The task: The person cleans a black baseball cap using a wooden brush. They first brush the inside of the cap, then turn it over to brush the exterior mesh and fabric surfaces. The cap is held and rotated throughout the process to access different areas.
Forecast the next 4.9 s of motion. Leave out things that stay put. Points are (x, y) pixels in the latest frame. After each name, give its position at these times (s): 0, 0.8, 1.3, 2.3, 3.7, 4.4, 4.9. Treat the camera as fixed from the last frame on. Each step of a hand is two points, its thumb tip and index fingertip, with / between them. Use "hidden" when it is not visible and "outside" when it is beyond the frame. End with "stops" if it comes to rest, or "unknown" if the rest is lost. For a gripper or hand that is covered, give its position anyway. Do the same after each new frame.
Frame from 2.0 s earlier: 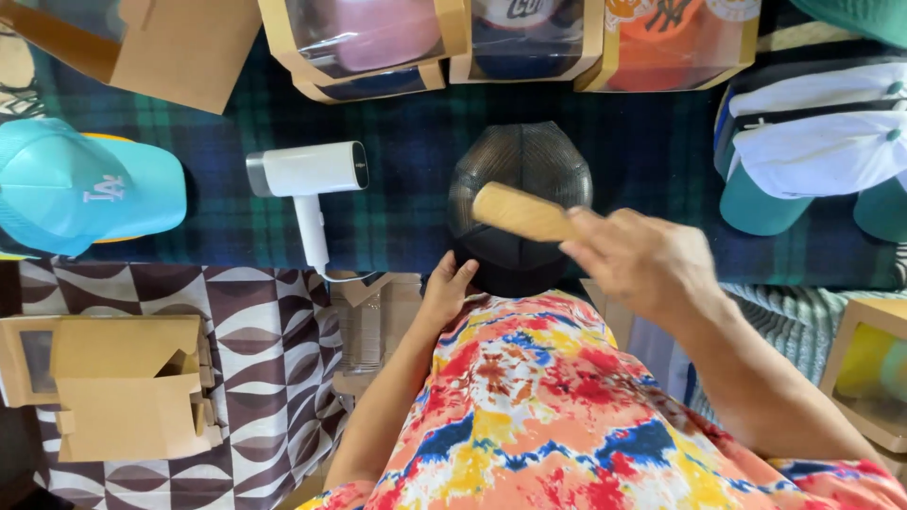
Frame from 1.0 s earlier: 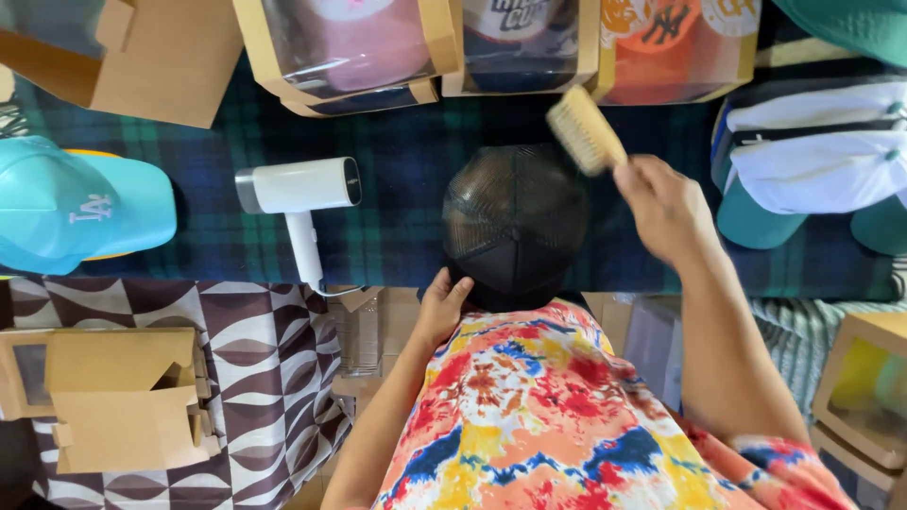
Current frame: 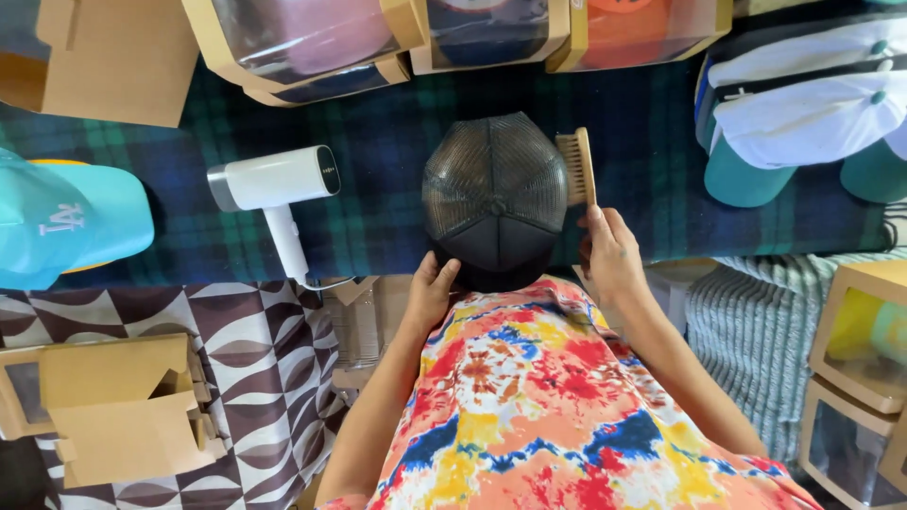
wooden brush: (582, 177) (576, 156) (456, 153) (490, 155) (467, 243) (459, 286) (436, 259)
black mesh baseball cap: (495, 203) (500, 202) (504, 187) (482, 210) stops
left hand: (453, 260)/(453, 257) (458, 265)/(452, 264) (462, 204)/(457, 197) (461, 175)/(442, 178) (453, 282)/(455, 273) (442, 313)/(436, 305) (425, 275)/(404, 283)
right hand: (594, 209)/(580, 226) (596, 180)/(590, 195) (487, 251)/(485, 220) (497, 253)/(493, 236) (501, 145)/(495, 117) stops

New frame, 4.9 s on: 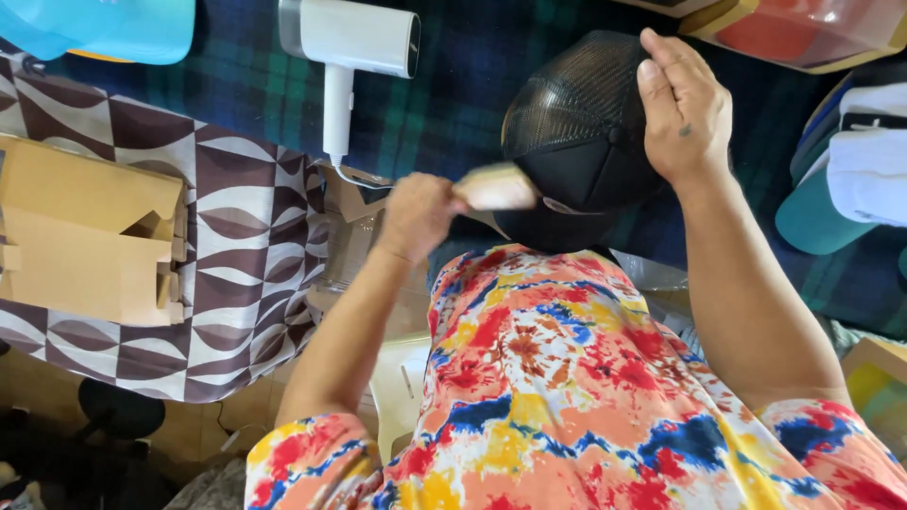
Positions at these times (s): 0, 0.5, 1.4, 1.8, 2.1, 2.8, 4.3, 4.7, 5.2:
wooden brush: (490, 191) (462, 144) (485, 127) (547, 39) (598, 53) (684, 56) (517, 225) (635, 262) (649, 249)
black mesh baseball cap: (582, 137) (585, 140) (595, 140) (593, 143) (648, 115) (580, 159) (592, 141) stops
left hand: (474, 204)/(446, 205) (455, 177)/(451, 184) (470, 153)/(453, 176) (523, 34)/(499, 66) (582, 117)/(584, 134) (516, 205)/(505, 189) (492, 191)/(496, 199) stops
right hand: (647, 67)/(649, 34) (652, 71)/(653, 39) (692, 63)/(687, 50) (693, 66)/(683, 69) (560, 193)/(615, 118) (728, 80)/(715, 91) (543, 254)/(556, 246) (645, 295)/(654, 298) (667, 277)/(678, 285)

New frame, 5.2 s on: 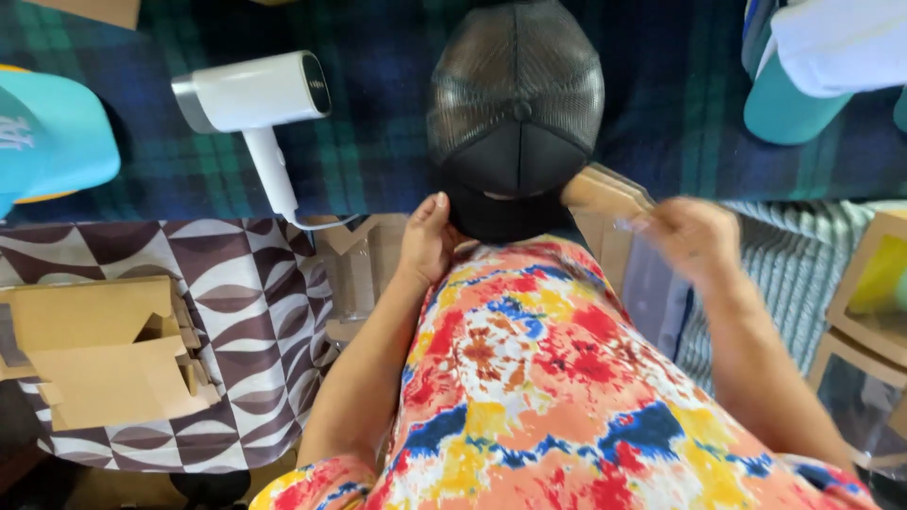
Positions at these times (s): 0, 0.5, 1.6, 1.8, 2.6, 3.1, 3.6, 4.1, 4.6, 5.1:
wooden brush: (614, 197) (554, 222) (616, 146) (566, 198) (634, 7) (597, 15) outside (572, 57) (619, 28) (619, 120)
black mesh baseball cap: (516, 119) (515, 120) (506, 123) (510, 123) (508, 136) (517, 110) (520, 115) (516, 118) (515, 114) (522, 112)
left hand: (446, 196)/(453, 204) (456, 200)/(448, 208) (459, 208)/(458, 203) (458, 212)/(457, 210) (457, 212)/(453, 209) (543, 187)/(544, 159) (541, 193)/(549, 163) (538, 197)/(544, 168) (538, 196)/(541, 166) (540, 193)/(547, 161)
right hand: (638, 219)/(654, 223) (591, 230)/(619, 219) (637, 164)/(661, 170) (593, 197)/(619, 186) (657, 63)/(676, 23) (622, 63)/(629, 29) (619, 12)/(604, 0) (627, 118)/(603, 78) (648, 81)/(653, 51) (630, 161)/(630, 137)

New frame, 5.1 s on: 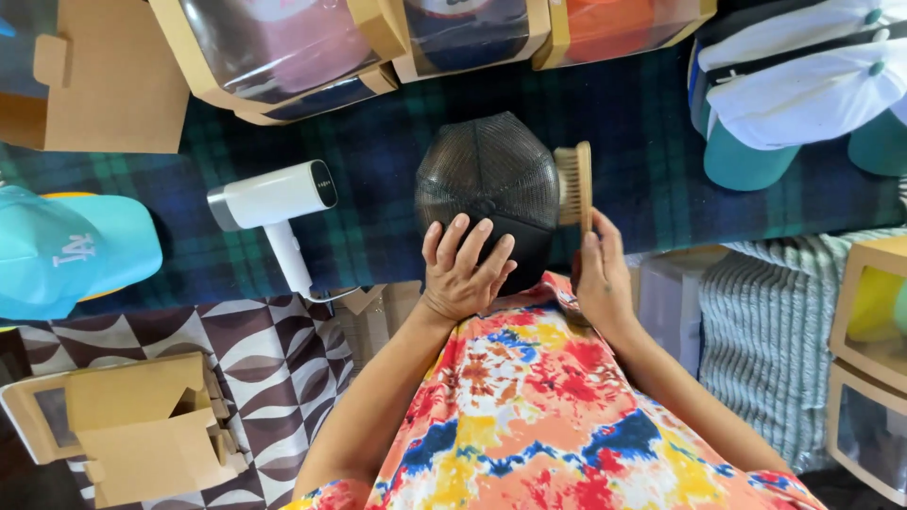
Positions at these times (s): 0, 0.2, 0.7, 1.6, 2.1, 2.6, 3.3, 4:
wooden brush: (580, 193) (583, 206) (567, 161) (515, 151) (455, 153) (437, 123) (509, 177) (440, 122)
black mesh baseball cap: (489, 200) (489, 198) (483, 201) (453, 207) (484, 205) (475, 211) stops
left hand: (512, 265)/(514, 239) (512, 265)/(514, 239) (510, 263)/(510, 238) (517, 248)/(501, 204) (433, 173)/(421, 170) (414, 130)/(410, 127) (494, 197)/(476, 163) (425, 157)/(402, 122)
right hand: (592, 227)/(592, 204) (592, 250)/(589, 228) (580, 199)/(574, 181) (546, 215)/(558, 184) (504, 240)/(502, 230) (494, 245)/(495, 236) (497, 248)/(492, 232) (498, 251)/(492, 237)

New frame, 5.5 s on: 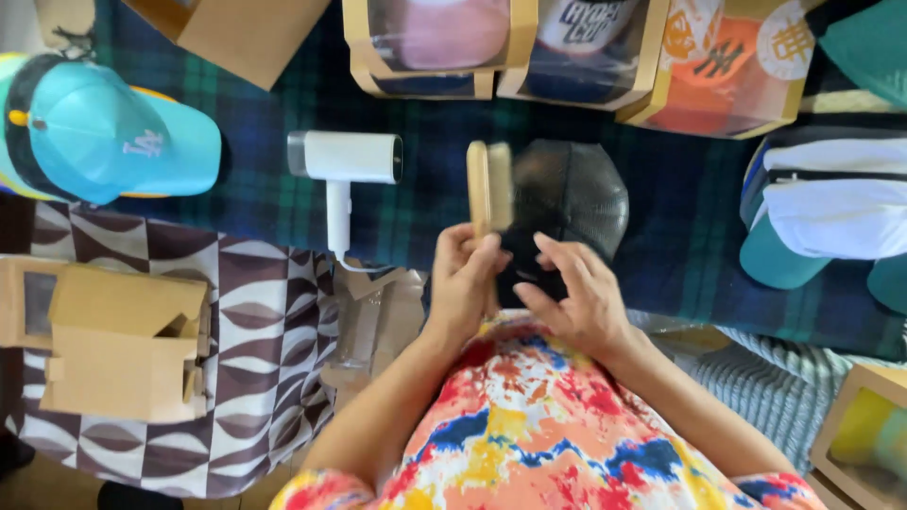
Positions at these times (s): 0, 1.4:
wooden brush: (486, 198) (624, 179)
left hand: (489, 241)/(477, 230) (505, 281)/(492, 266)
right hand: (519, 288)/(537, 237) (647, 195)/(635, 216)

